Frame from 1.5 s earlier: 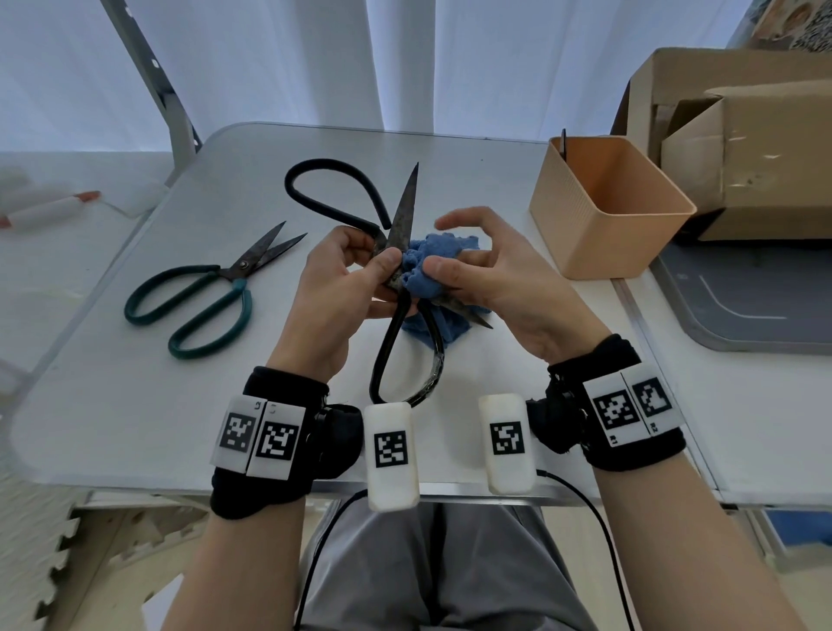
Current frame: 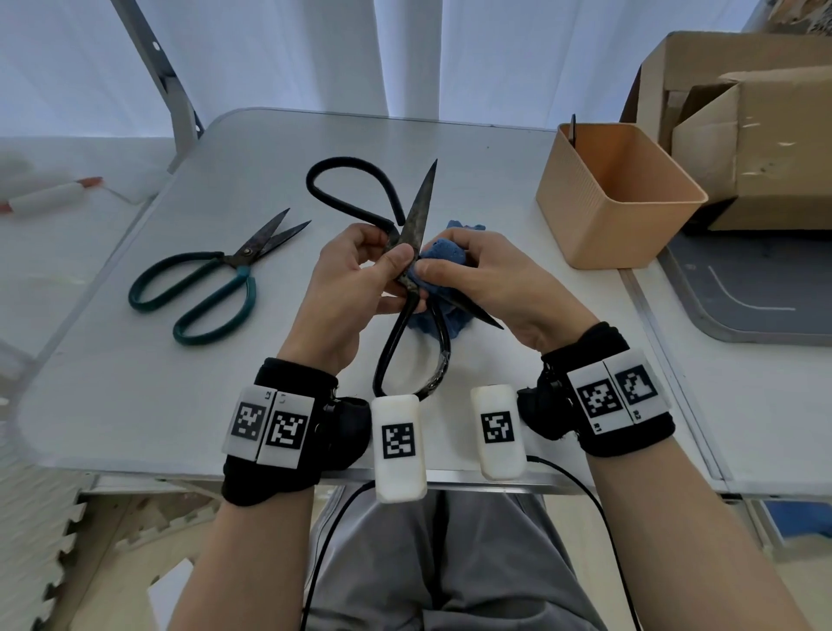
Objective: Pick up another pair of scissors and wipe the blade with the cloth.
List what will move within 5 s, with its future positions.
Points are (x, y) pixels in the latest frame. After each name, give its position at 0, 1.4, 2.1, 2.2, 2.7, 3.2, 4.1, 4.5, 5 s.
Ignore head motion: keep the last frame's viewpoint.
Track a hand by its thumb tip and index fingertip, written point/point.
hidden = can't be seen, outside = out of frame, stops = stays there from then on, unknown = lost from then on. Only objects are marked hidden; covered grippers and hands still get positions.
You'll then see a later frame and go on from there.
right hand: (417, 264)/(419, 265) (413, 271)/(420, 247) (415, 275)/(422, 259) (417, 274)/(421, 256) (420, 277)/(420, 254) (419, 269)/(425, 254) (421, 266)/(432, 254) (425, 286)/(422, 241) (417, 289)/(422, 250)

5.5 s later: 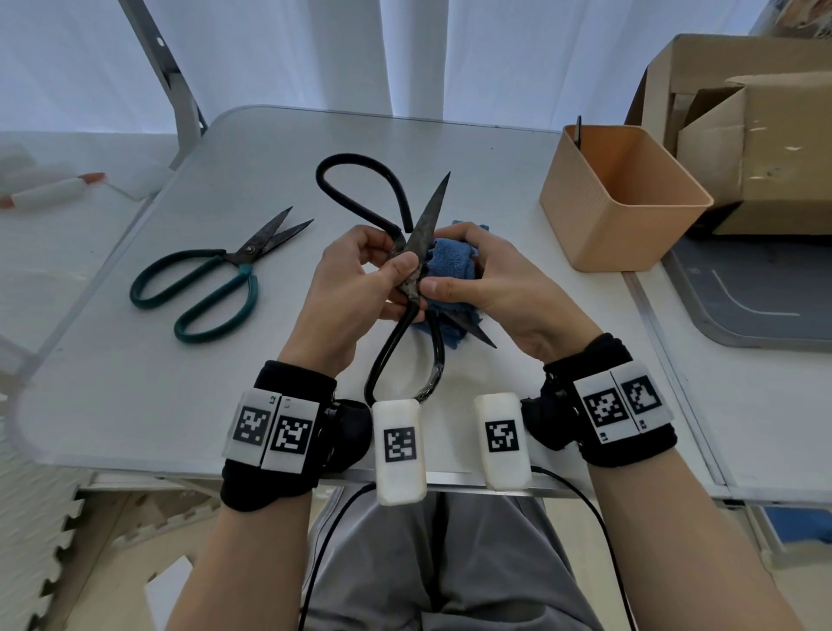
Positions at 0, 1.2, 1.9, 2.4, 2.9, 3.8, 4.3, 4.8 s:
large black-handled scissors: (411, 269) (401, 245) (388, 254) (377, 253) (373, 256) (372, 245) (377, 250) (367, 246)
blue cloth: (452, 273) (447, 285) (453, 268) (456, 253) (457, 242) (461, 287) (449, 273) (448, 301)
left hand: (407, 253)/(399, 250) (400, 227)/(389, 224) (387, 236)/(378, 232) (377, 236)/(370, 232) (373, 240)/(366, 236) (369, 229)/(363, 224) (375, 232)/(366, 224) (364, 227)/(359, 224)
right hand: (421, 286)/(427, 246) (422, 265)/(427, 239) (478, 204)/(454, 228) (475, 255)/(491, 183) (431, 284)/(446, 274) (449, 255)/(432, 263) (439, 286)/(419, 294) (427, 282)/(411, 287)

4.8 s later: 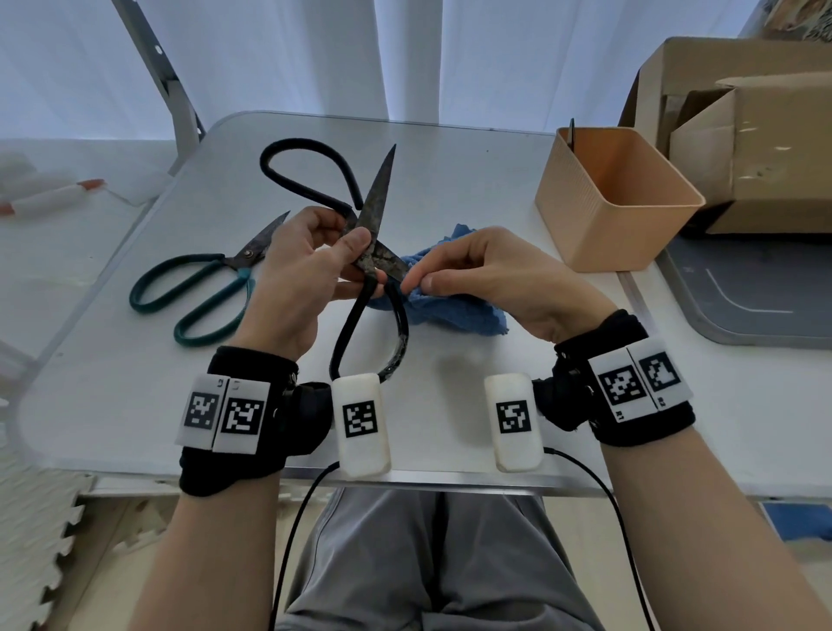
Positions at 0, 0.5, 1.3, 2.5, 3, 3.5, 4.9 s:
large black-handled scissors: (364, 248) (379, 254) (383, 255) (395, 259) (395, 251) (397, 251) (364, 250)
left hand: (361, 231)/(355, 228) (376, 237)/(366, 231) (380, 234)/(369, 231) (395, 241)/(385, 237) (392, 234)/(385, 228) (396, 234)/(389, 229) (361, 233)/(356, 227)
right hand: (424, 284)/(407, 289) (426, 278)/(405, 284) (423, 284)/(424, 267) (425, 284)/(425, 266) (435, 282)/(428, 259) (444, 287)/(430, 267) (434, 294)/(438, 280)

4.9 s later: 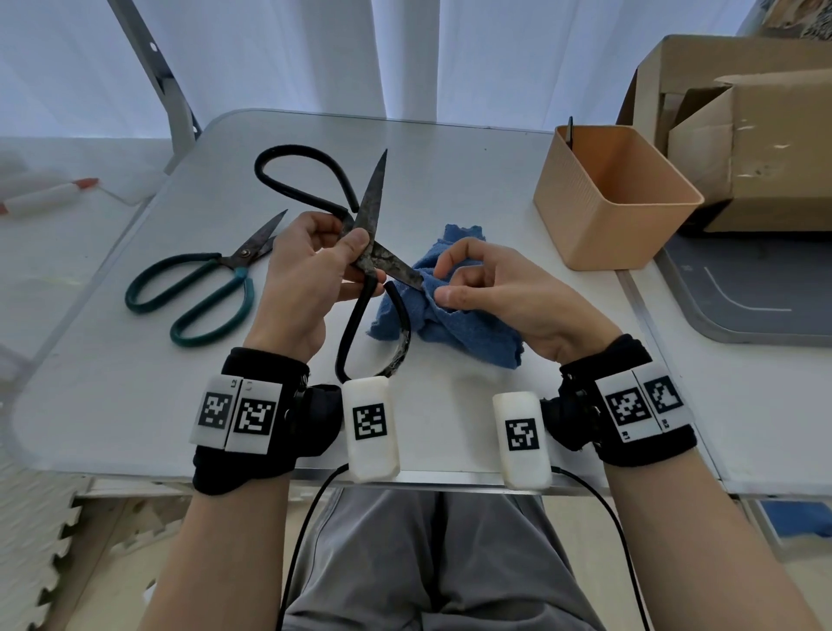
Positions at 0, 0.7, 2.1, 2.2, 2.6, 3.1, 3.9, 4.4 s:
large black-handled scissors: (363, 248) (379, 248) (329, 233) (353, 240) (380, 243) (347, 233) (331, 219) (386, 240)
blue cloth: (455, 312) (447, 290) (463, 280) (455, 271) (438, 296) (445, 300) (465, 277) (439, 283)
left hand: (360, 232)/(354, 226) (376, 231)/(371, 225) (324, 215)/(321, 211) (349, 222)/(346, 219) (377, 225)/(371, 222) (343, 215)/(340, 209) (327, 203)/(329, 201) (382, 227)/(379, 221)
right hand: (433, 293)/(437, 279) (421, 258)/(423, 245) (465, 244)/(472, 228) (449, 224)/(460, 213) (406, 257)/(421, 248) (420, 271)/(431, 259) (473, 238)/(481, 228) (420, 249)/(429, 237)

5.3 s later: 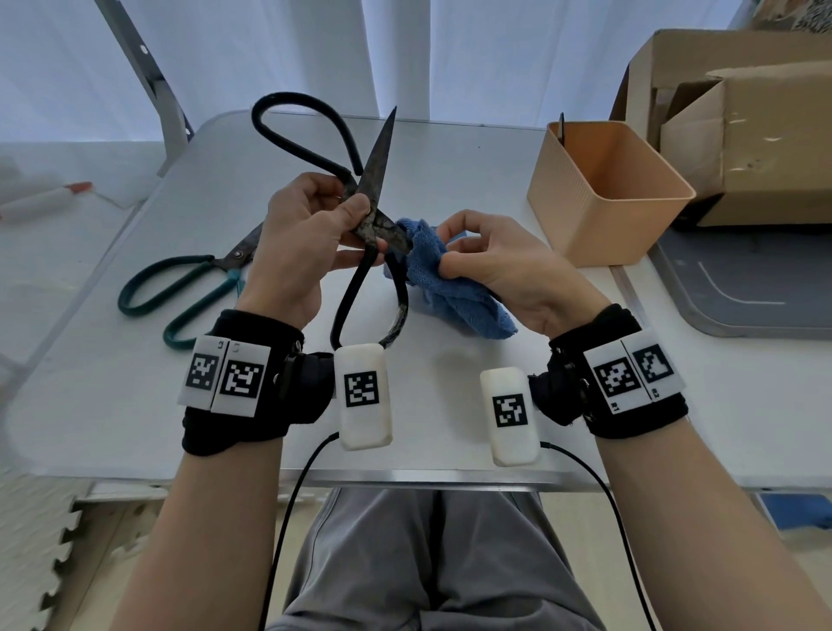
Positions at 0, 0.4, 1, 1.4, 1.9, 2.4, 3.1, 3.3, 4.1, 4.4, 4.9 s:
large black-handled scissors: (365, 217) (356, 217) (351, 209) (332, 204) (361, 222) (372, 228) (379, 208) (354, 197) (372, 28) (403, 35) (394, 15)
blue cloth: (449, 286) (455, 275) (444, 287) (464, 269) (454, 255) (444, 249) (433, 277) (436, 279) (451, 132) (447, 121) (442, 112)
left hand: (360, 199)/(353, 193) (351, 200)/(348, 194) (345, 190)/(339, 184) (325, 185)/(322, 179) (355, 203)/(350, 197) (372, 208)/(364, 202) (378, 187)/(370, 180) (351, 179)/(346, 173) outside/(361, 2) (404, 9)/(397, 8) outside
right hand: (436, 269)/(433, 251) (445, 233)/(444, 231) (416, 251)/(441, 251) (473, 199)/(480, 212) (478, 206)/(485, 197) (463, 231)/(439, 198) (419, 245)/(422, 221) (425, 248)/(427, 222) (484, 19)/(458, 11) (464, 50)/(470, 18) (458, 42)/(431, 52)

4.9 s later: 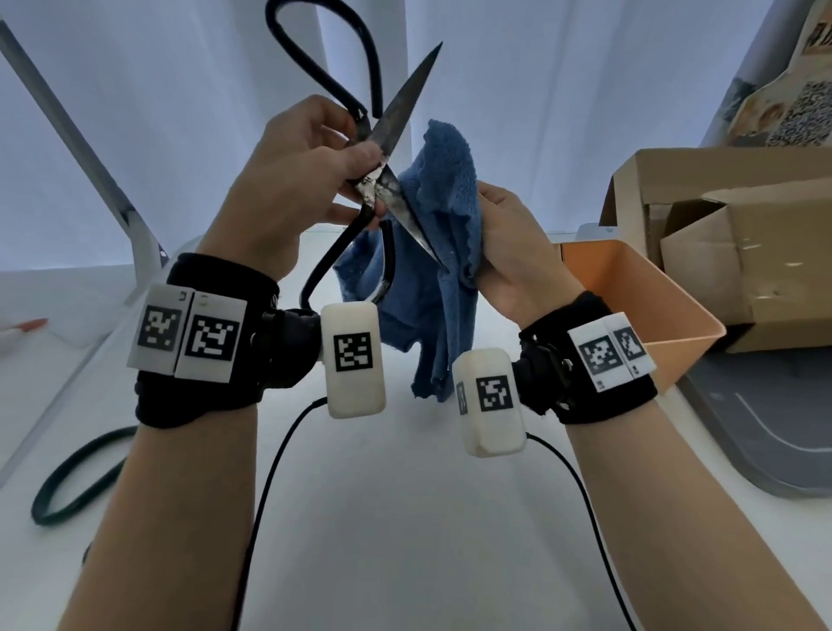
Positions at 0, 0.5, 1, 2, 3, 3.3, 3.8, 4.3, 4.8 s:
large black-handled scissors: (373, 170) (322, 155) (395, 191) (408, 198) (409, 204) (372, 208) (306, 135) (267, 117) (367, 123)
blue cloth: (432, 258) (468, 256) (420, 282) (445, 276) (476, 249) (498, 245) (421, 296) (404, 357) (417, 354)
left hand: (374, 146)/(366, 138) (324, 136)/(333, 132) (403, 169)/(401, 164) (423, 187)/(415, 179) (417, 196)/(413, 184) (382, 194)/(384, 184) (298, 112)/(300, 111) (254, 102)/(260, 97) (344, 102)/(369, 118)
right hand: (444, 190)/(416, 201) (493, 189)/(479, 192) (407, 212)/(390, 209) (434, 187)/(420, 187) (489, 157)/(490, 160) (538, 140)/(540, 156) (447, 216)/(433, 193) (420, 260)/(432, 255) (460, 151)/(431, 171)

